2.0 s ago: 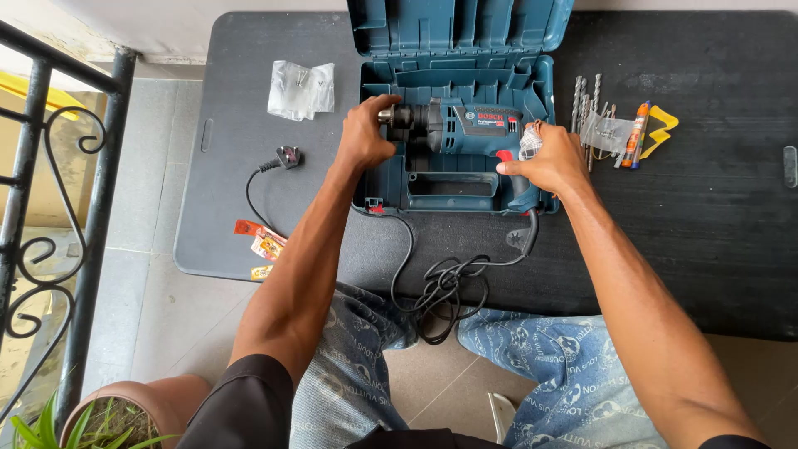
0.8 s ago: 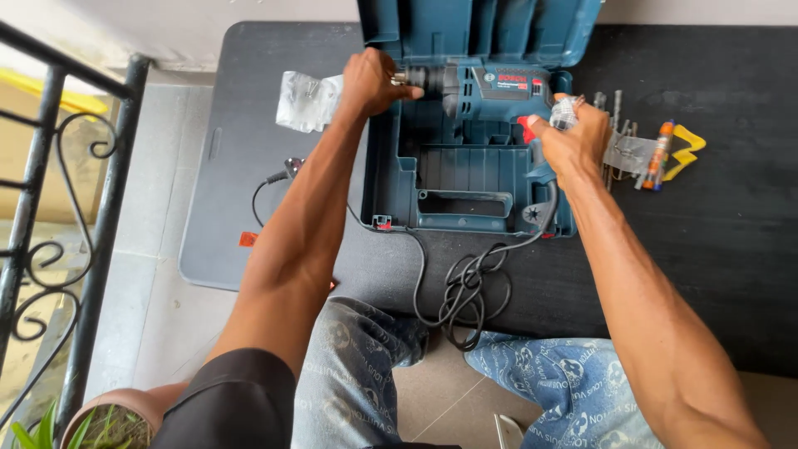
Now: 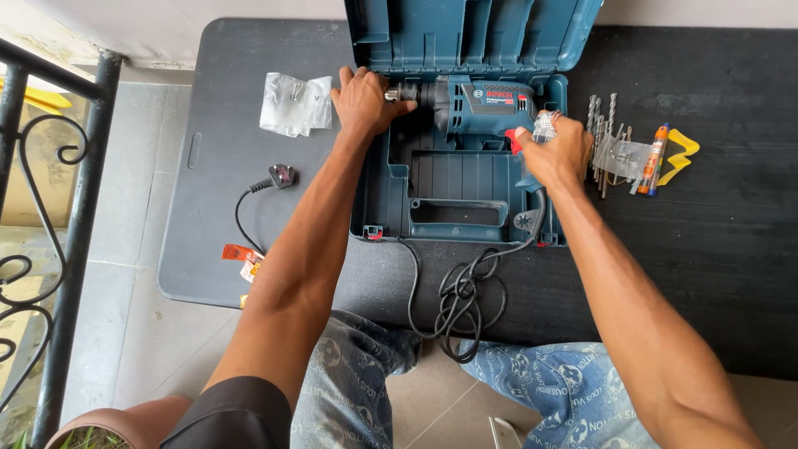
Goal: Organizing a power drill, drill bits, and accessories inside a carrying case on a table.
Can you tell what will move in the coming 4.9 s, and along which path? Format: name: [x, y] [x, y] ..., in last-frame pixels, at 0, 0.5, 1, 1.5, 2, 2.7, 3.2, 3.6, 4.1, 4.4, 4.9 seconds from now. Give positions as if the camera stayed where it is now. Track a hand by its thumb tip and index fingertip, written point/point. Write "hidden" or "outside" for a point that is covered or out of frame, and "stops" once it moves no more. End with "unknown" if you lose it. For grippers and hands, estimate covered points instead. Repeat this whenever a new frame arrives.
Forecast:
blue Bosch power drill: [489, 106] [484, 105] [482, 110] [485, 108] [479, 118] [481, 115] [491, 113] [499, 118] [496, 122] [494, 120] [495, 138]
plaid cloth: [545, 126] [589, 143] [541, 161] [560, 167] [590, 150] [552, 154] [546, 159] [555, 163] [561, 164] [561, 160] [555, 202]
black power cord with plug: [459, 294] [459, 294] [459, 294] [459, 294] [459, 294] [459, 294] [459, 294] [459, 294] [459, 294] [459, 294] [468, 329]
left hand: [414, 109]/[385, 87] [399, 105]/[379, 80] [404, 126]/[381, 87] [395, 124]/[382, 84] [440, 144]/[424, 113] [410, 148]/[379, 87] [401, 158]/[384, 85] [397, 162]/[396, 92] [404, 156]/[418, 99] [415, 155]/[422, 94] [524, 256]/[512, 244]
right hand: [518, 134]/[533, 125] [563, 164]/[569, 151] [507, 180]/[545, 137] [536, 191]/[546, 134] [569, 164]/[566, 146] [521, 173]/[551, 160] [523, 174]/[545, 148] [531, 184]/[555, 138] [534, 181]/[559, 137] [533, 182]/[561, 134] [559, 207]/[555, 183]

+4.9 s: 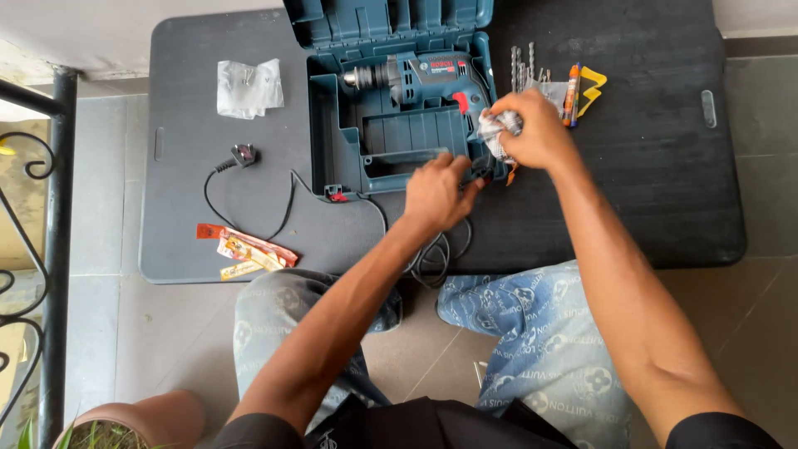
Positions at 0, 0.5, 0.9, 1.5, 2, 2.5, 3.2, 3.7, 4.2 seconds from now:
plaid cloth: [497, 130] [494, 171] [482, 194] [468, 196] [455, 200] [516, 142] [492, 138] [491, 146] [494, 138]
black power cord with plug: [434, 247] [451, 261] [447, 266] [441, 276] [445, 277] [481, 201] [477, 205] [483, 215] [461, 176]
left hand: [476, 179]/[464, 171] [469, 194]/[469, 191] [446, 215]/[437, 213] [449, 185]/[448, 194] [446, 188]/[451, 190] [478, 183]/[464, 158] [469, 151]/[461, 127] [487, 144]/[478, 126] [463, 165]/[448, 139]
right hand: [501, 134]/[494, 112] [500, 169]/[491, 155] [488, 189]/[497, 180] [462, 204]/[471, 186] [458, 213]/[454, 195] [507, 144]/[517, 126] [475, 159]/[481, 125] [501, 153]/[489, 127] [484, 149]/[492, 114]

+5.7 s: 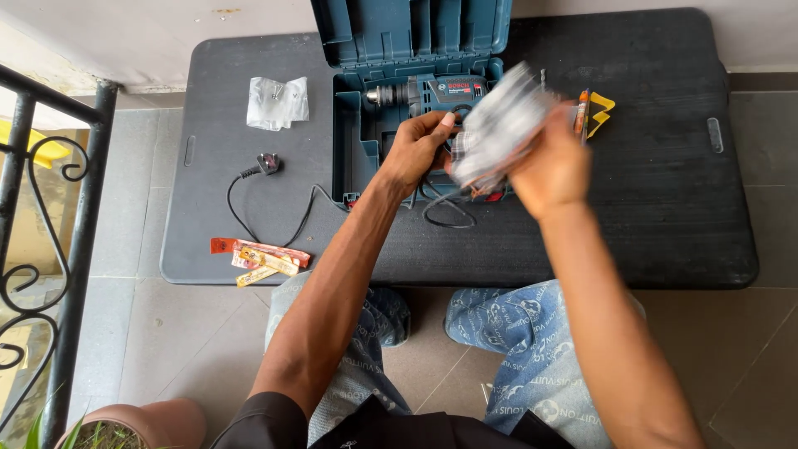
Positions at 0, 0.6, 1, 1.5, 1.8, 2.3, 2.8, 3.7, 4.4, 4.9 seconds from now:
plaid cloth: [501, 125] [484, 145] [514, 146] [534, 129] [585, 123] [494, 113] [509, 115] [699, 112] [513, 164] [513, 166]
black power cord with plug: [448, 187] [452, 191] [473, 169] [480, 168] [474, 166] [459, 171] [465, 173] [439, 141] [460, 143] [459, 151]
left hand: [451, 116]/[462, 119] [475, 131]/[482, 126] [472, 128]/[471, 115] [462, 123]/[469, 123] [445, 120]/[457, 122] [435, 116]/[446, 120] [451, 119]/[463, 124] [394, 108]/[409, 110] [423, 109]/[436, 112] [437, 127]/[439, 128]
right hand: [561, 108]/[530, 93] [496, 135]/[495, 123] [511, 140]/[518, 108] [550, 106]/[551, 87] [548, 123]/[541, 109] [501, 147]/[496, 139] [547, 100]/[537, 96] [796, 100]/[730, 74] [549, 144]/[530, 136] [544, 147]/[537, 133]

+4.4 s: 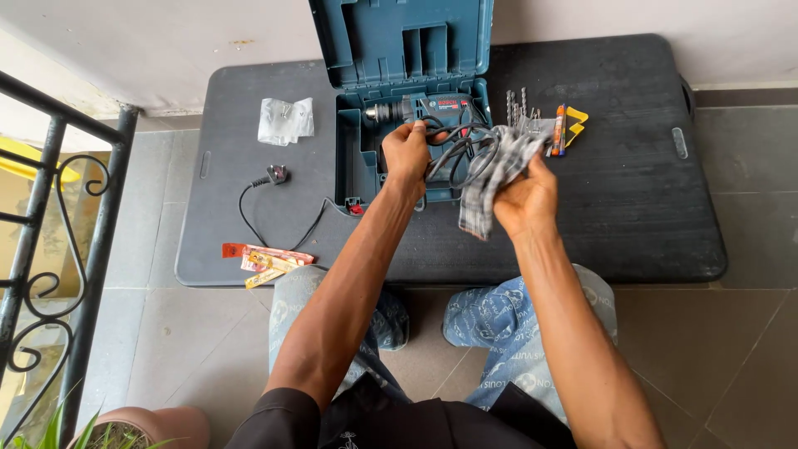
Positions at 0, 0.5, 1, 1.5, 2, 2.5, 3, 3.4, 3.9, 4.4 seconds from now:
plaid cloth: [499, 166] [497, 161] [495, 144] [539, 123] [481, 168] [470, 179] [490, 121] [482, 128] [462, 217] [488, 138]
black power cord with plug: [453, 150] [452, 155] [447, 171] [466, 117] [515, 88] [531, 59] [526, 57] [508, 47] [486, 98] [429, 203]
left hand: [420, 119]/[431, 123] [432, 134]/[434, 136] [460, 127]/[450, 155] [445, 107]/[463, 117] [475, 65]/[489, 76] [498, 33]/[511, 38] [495, 24]/[511, 62] outside outside outside/[528, 48]
right hand: [528, 147]/[512, 141] [522, 143]/[515, 131] [506, 108]/[498, 105] [596, 115]/[592, 93] [498, 157]/[495, 136] [490, 160]/[465, 161] [533, 70]/[492, 74] [520, 74]/[481, 97] [491, 183]/[458, 199] [530, 77]/[489, 101]

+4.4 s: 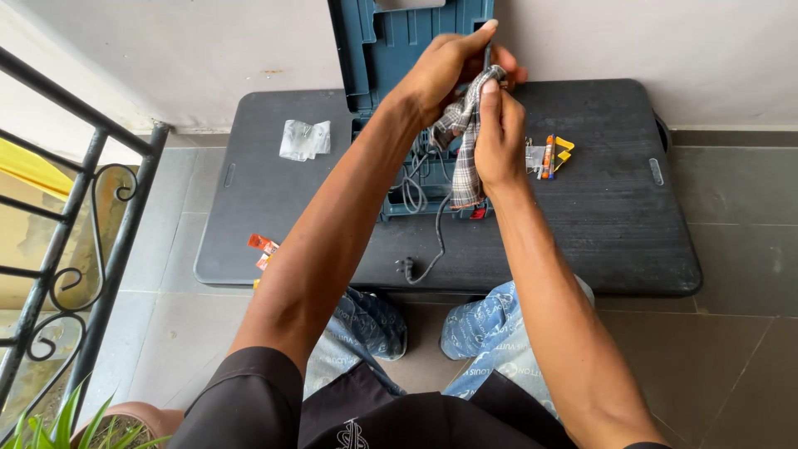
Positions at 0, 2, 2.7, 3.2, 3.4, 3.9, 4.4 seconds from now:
plaid cloth: [466, 132] [478, 193] [479, 140] [475, 160] [485, 165] [476, 164] [554, 129]
black power cord with plug: [421, 187] [430, 160] [427, 176] [425, 175] [426, 174] [419, 108] [405, 112]
left hand: [493, 20]/[495, 68] outside [531, 25]/[541, 45] outside/[485, 5] outside/[478, 15] [515, 88]/[527, 99] [453, 74]/[476, 63]
right hand: [495, 84]/[467, 105] [496, 167]/[481, 185] [525, 74]/[481, 75] [485, 131]/[475, 148] [511, 128]/[478, 144] [509, 108]/[491, 111] [587, 103]/[576, 92]

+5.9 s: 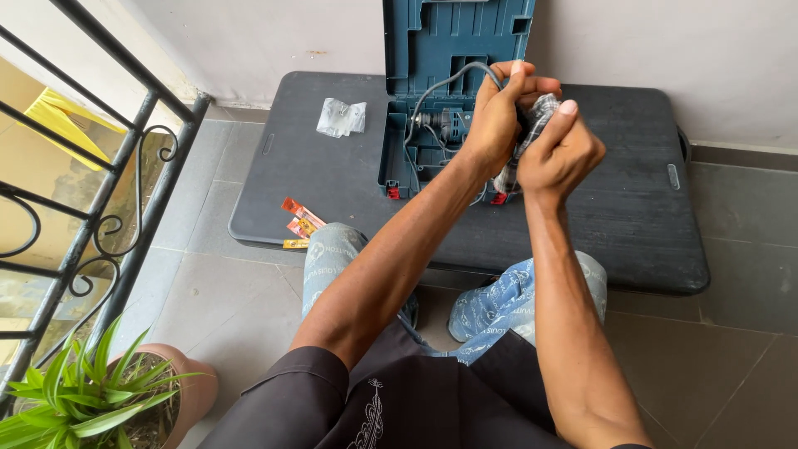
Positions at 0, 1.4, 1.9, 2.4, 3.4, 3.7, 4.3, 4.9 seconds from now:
plaid cloth: [534, 127] [519, 170] [506, 111] [493, 141] [477, 178] [467, 169] [470, 163] [452, 177]
black power cord with plug: [430, 100] hidden [471, 166] [463, 157] [459, 153] [448, 151] [433, 150] [447, 155]
right hand: [571, 100]/[546, 126] [546, 160]/[540, 150] [526, 50]/[525, 59] unknown

